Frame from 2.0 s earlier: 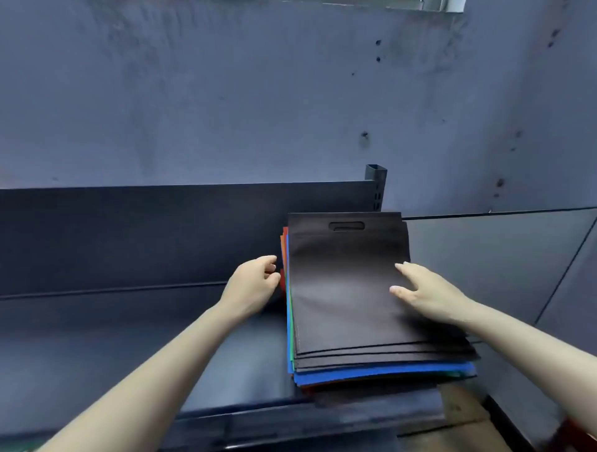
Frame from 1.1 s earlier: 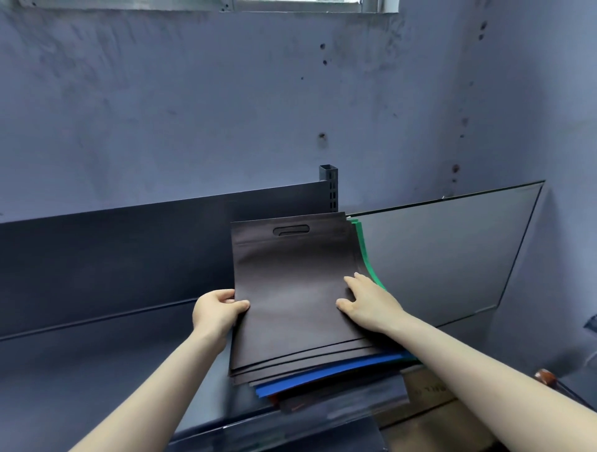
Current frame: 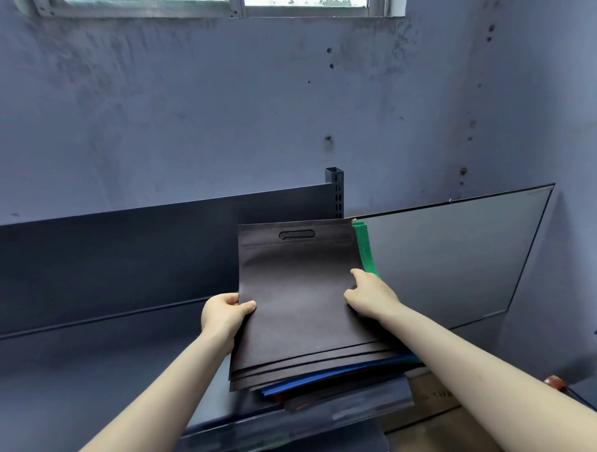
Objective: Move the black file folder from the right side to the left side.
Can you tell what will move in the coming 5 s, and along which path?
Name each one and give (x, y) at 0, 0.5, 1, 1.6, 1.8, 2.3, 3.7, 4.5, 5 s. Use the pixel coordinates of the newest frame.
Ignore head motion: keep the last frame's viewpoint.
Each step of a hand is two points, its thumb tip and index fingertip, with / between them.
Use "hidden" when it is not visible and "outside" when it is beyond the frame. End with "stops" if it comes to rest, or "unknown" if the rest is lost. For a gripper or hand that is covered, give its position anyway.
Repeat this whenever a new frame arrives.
stack of black-brown flat handle bags: (301, 301) (289, 296) (282, 296) (198, 282) (149, 291) outside outside outside outside
left hand: (254, 305)/(255, 301) (232, 293)/(237, 296) (218, 289)/(226, 290) (120, 297)/(128, 304) (56, 315)/(69, 317) outside outside outside outside
right hand: (352, 291)/(353, 277) (355, 288)/(359, 267) (339, 285)/(325, 278) (260, 285)/(243, 267) (212, 289)/(192, 274) (1, 344)/outside outside outside outside

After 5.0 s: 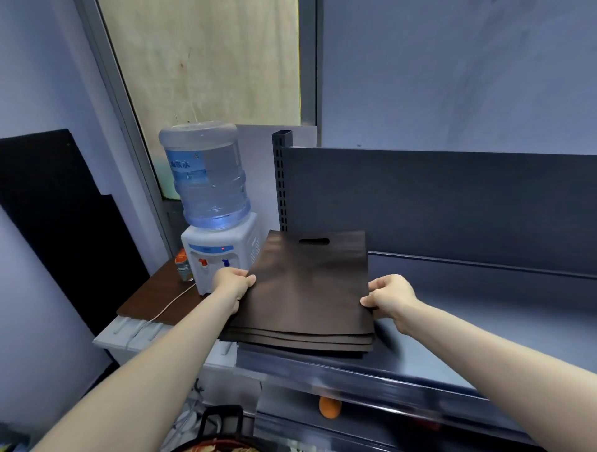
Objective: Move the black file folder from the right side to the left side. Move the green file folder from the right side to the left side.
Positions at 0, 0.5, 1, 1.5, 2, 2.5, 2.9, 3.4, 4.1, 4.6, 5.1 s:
left hand: (255, 277)/(249, 275) (259, 285)/(247, 282) (333, 275)/(311, 237) (459, 281)/(435, 246) outside outside outside outside outside outside outside
right hand: (364, 305)/(366, 291) (367, 309)/(370, 295) (410, 287)/(427, 255) (569, 303)/(584, 261) outside outside outside outside outside outside outside

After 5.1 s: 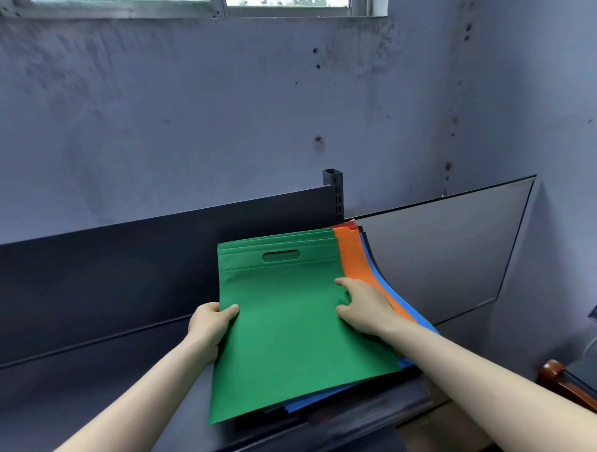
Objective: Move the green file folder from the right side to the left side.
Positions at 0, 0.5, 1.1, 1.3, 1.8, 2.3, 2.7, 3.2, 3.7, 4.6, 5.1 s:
stack of green flat handle bags: (291, 324) (285, 303) (259, 303) (230, 308) (131, 343) outside outside outside outside outside outside
left hand: (237, 310)/(237, 317) (223, 297)/(227, 308) (183, 318)/(194, 333) (142, 333)/(154, 343) outside outside outside outside outside outside outside
right hand: (343, 305)/(337, 275) (341, 290)/(349, 281) (314, 282)/(306, 279) (288, 288)/(281, 284) (191, 319)/(179, 318) (16, 383)/outside outside outside outside outside outside

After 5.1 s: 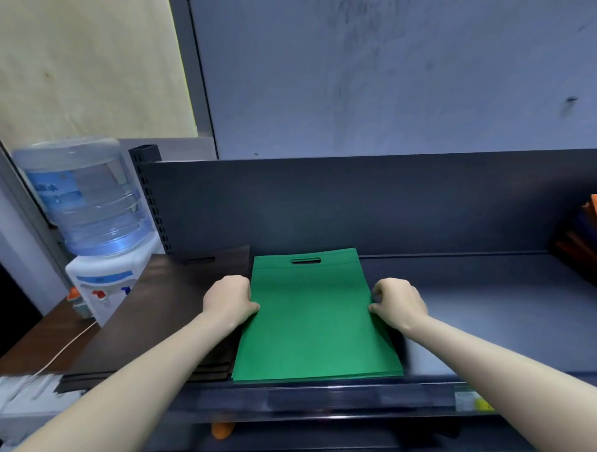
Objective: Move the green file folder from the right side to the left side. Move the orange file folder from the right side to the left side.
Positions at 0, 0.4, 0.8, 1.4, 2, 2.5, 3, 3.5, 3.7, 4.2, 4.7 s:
stack of green flat handle bags: (313, 316) (270, 306) stops
stack of orange flat handle bags: (593, 203) (593, 203) (593, 203) (593, 203) (593, 203) outside outside outside outside outside outside
left hand: (254, 304)/(244, 302) (316, 272)/(306, 253) (405, 269)/(393, 246) outside outside outside outside outside outside outside outside
right hand: (374, 305)/(380, 299) (414, 286)/(418, 274) (518, 290)/(526, 269) outside outside outside outside outside outside outside outside

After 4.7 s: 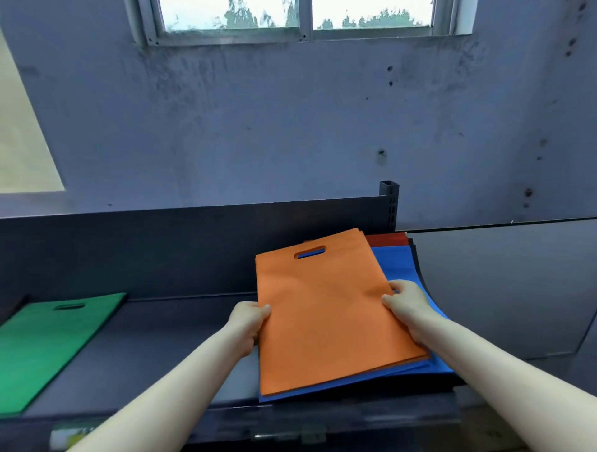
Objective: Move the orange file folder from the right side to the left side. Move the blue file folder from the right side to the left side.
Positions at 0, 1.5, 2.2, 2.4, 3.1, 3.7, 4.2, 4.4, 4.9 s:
stack of orange flat handle bags: (328, 314) (256, 298) (142, 321) (139, 326) (142, 346) stops
left hand: (268, 308)/(276, 312) (189, 304)/(195, 303) (73, 318)/(81, 315) (78, 323)/(83, 319) (84, 341)/(82, 342) (79, 351)/(76, 353) (141, 309)/(143, 301) (183, 303)/(186, 291) (263, 305)/(261, 298)
right hand: (387, 298)/(376, 291) (315, 276)/(306, 267) (198, 309)/(186, 303) (193, 317)/(182, 313) (193, 335)/(193, 330) (197, 347)/(194, 346) (219, 317)/(226, 314) (256, 316)/(261, 313) (376, 315)/(377, 302)

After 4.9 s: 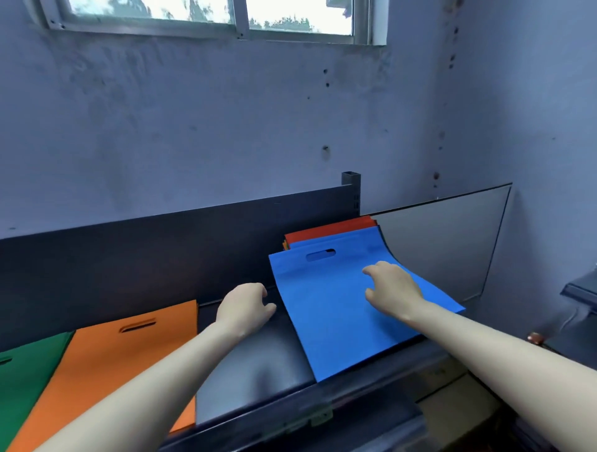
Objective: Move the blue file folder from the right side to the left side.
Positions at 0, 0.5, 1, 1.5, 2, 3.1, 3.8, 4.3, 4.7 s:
stack of blue flat handle bags: (350, 303) (348, 304) (341, 307) (343, 305) (347, 307) (329, 303) (338, 303) (336, 289) (342, 290)
left hand: (270, 300)/(264, 295) (299, 303)/(299, 309) (300, 303)/(301, 305) (304, 290)/(300, 290) (308, 297)/(306, 296) (286, 307)/(291, 306) (298, 299)/(303, 299) (299, 289)/(306, 298) (303, 293)/(306, 295)
right hand: (377, 286)/(372, 276) (425, 284)/(415, 284) (411, 276)/(393, 266) (410, 276)/(393, 264) (416, 278)/(398, 266) (390, 275)/(380, 272) (396, 271)/(404, 268) (395, 264)/(395, 268) (403, 267)/(387, 262)

